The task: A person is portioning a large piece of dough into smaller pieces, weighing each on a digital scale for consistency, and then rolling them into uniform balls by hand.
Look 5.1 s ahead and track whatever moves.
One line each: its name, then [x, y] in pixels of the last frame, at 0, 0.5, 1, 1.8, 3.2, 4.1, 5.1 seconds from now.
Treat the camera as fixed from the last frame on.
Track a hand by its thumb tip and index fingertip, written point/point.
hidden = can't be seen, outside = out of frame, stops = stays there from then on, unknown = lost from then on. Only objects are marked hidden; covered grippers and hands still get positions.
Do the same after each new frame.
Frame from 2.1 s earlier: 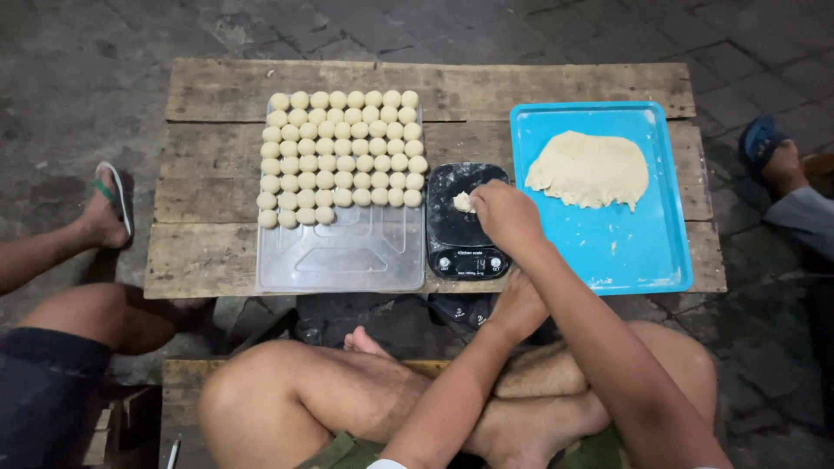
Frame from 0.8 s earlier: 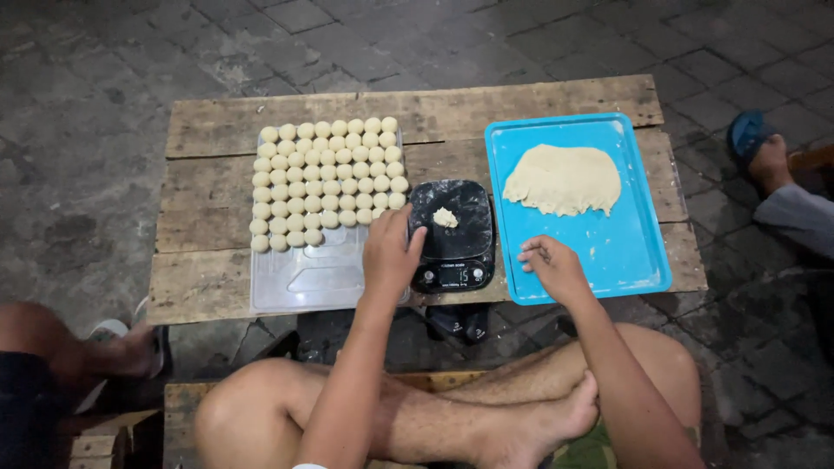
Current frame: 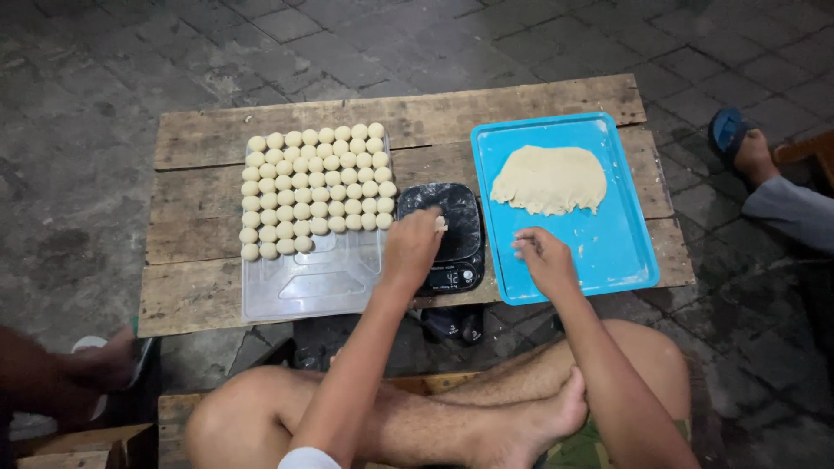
small dough ball: [440, 224] [472, 331] [470, 337] [437, 321] hidden hidden hidden
left hand: [442, 227]/[437, 210] [477, 344]/[481, 296] [469, 352]/[486, 309] [432, 317]/[428, 274] [471, 335]/[463, 295] [404, 429]/[400, 333] [435, 322]/[478, 301]
right hand: [523, 244]/[516, 239] [498, 297]/[488, 247] [493, 316]/[487, 262] [435, 319]/[432, 312] [464, 342]/[484, 274] [418, 408]/[423, 317] [428, 434]/[429, 344]

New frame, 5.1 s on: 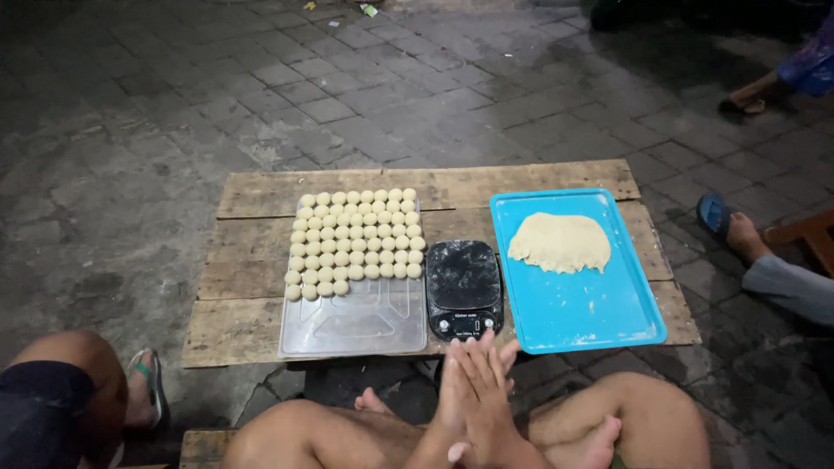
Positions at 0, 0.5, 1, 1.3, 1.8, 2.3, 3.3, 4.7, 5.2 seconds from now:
small dough ball: hidden hidden hidden hidden hidden hidden [480, 368] [337, 277] [349, 283]
left hand: [452, 352]/[491, 335] [495, 421]/[463, 360] [490, 370]/[520, 355] [476, 367]/[505, 350] [454, 385]/[479, 345] [505, 372]/[504, 337] [443, 332]/[475, 328] [346, 283]/[333, 277] [353, 292]/[343, 283]
right hand: [450, 447]/[450, 362] [478, 413]/[485, 339] [483, 365]/[504, 318] [487, 387]/[507, 324] [488, 372]/[511, 312] [478, 381]/[486, 334] [480, 388]/[479, 349] [497, 364]/[531, 326] [491, 366]/[515, 328]

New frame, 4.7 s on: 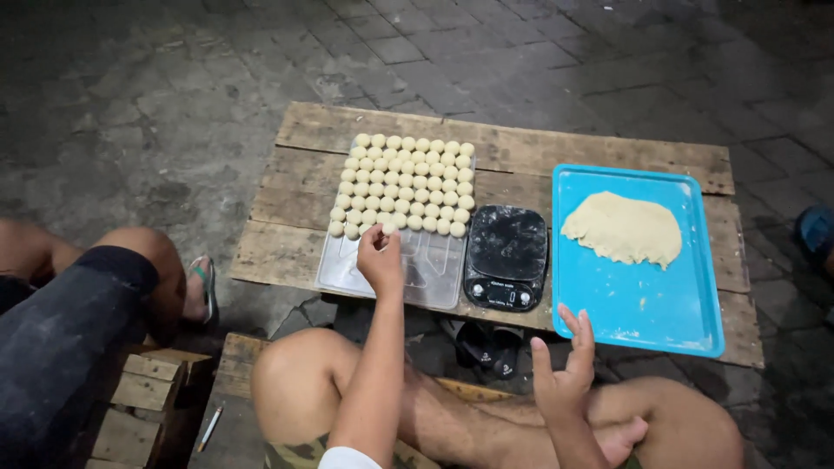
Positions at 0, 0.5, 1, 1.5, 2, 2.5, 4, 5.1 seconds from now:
left hand: [396, 236]/[384, 228] [402, 246]/[393, 236] [398, 245]/[390, 239] [397, 242]/[392, 246] [390, 244]/[389, 236] [454, 261]/[449, 235] [616, 347]/[605, 328] [603, 315]/[600, 300]
right hand: [537, 344]/[582, 313] [531, 345]/[564, 312] [530, 343]/[560, 312] [529, 342]/[548, 312] [528, 342]/[544, 316] [619, 323]/[631, 301] [655, 255]/[660, 250] [603, 316]/[619, 291]

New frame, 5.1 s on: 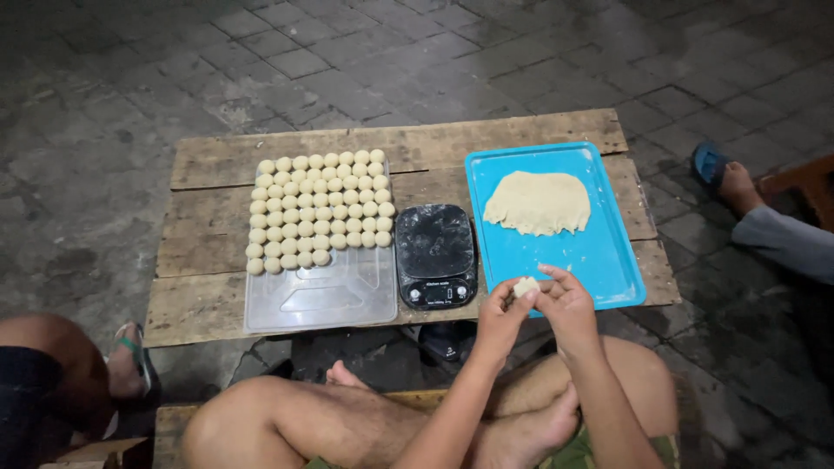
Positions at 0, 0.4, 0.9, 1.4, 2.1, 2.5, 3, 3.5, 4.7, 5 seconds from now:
small dough piece: [525, 287] [511, 286] [432, 224] [430, 240] stops
left hand: [530, 293]/[526, 279] [511, 293]/[506, 288] [431, 231]/[432, 224] [458, 328]/[456, 319] [498, 402]/[488, 401] [503, 393]/[493, 392] [548, 336]/[535, 328] [546, 323]/[534, 325] [537, 334]/[534, 326] [532, 329]/[525, 331]
right hand: [531, 294]/[542, 267] [518, 296]/[529, 265] [547, 272]/[545, 261] [545, 275]/[548, 263] [614, 256]/[627, 259] [579, 242]/[587, 228] [569, 234]/[573, 224] [546, 240]/[547, 235] [567, 237]/[569, 229] [592, 243]/[607, 230]

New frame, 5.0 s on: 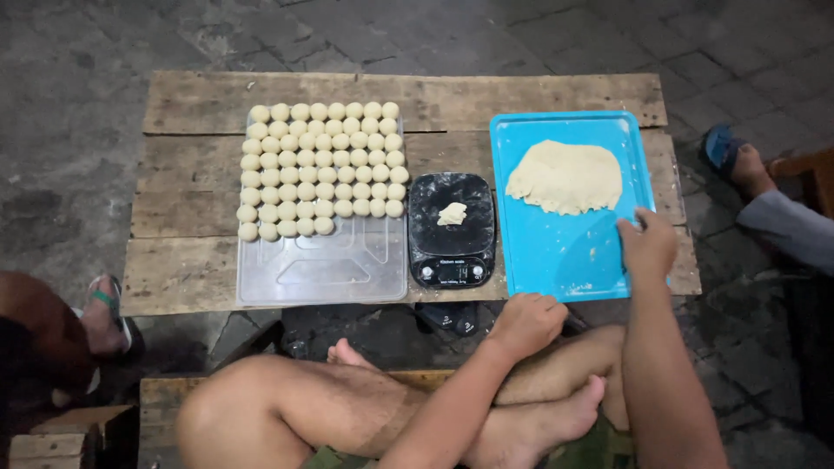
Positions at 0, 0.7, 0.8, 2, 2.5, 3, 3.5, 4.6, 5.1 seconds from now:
left hand: [560, 316]/[553, 318] [568, 314]/[555, 311] [568, 314]/[556, 311] [563, 313]/[550, 318] [474, 290]/[473, 279] [443, 231]/[450, 200] [461, 212]/[451, 208] [480, 341]/[475, 298] [448, 336]/[476, 295]
right hand: [622, 225]/[640, 212] [610, 214]/[617, 213] [610, 217]/[616, 220] [505, 203]/[503, 201] [561, 275]/[554, 257] [543, 266]/[535, 249] [544, 264]/[534, 247] [513, 368]/[517, 282] [457, 390]/[465, 306]

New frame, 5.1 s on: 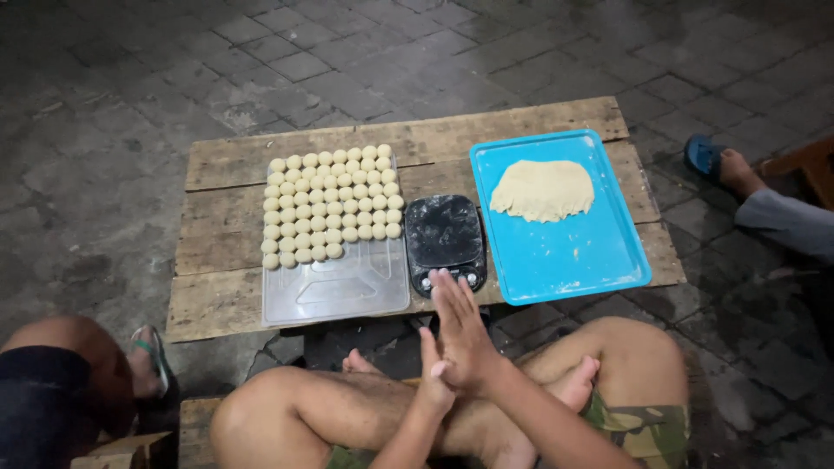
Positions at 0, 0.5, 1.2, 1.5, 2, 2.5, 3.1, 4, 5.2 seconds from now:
left hand: [424, 331]/[447, 296] [425, 355]/[435, 313] [385, 329]/[433, 304] [421, 339]/[443, 303] [381, 330]/[424, 304] [375, 317]/[422, 293] [426, 371]/[436, 313] [415, 316]/[457, 292] [439, 304]/[466, 307]
right hand: [426, 368]/[427, 296] [419, 356]/[425, 290] [409, 361]/[413, 292] [393, 429]/[382, 342] [398, 396]/[395, 321] [416, 354]/[423, 274] [424, 365]/[434, 295] [407, 413]/[403, 325] [454, 340]/[460, 309]

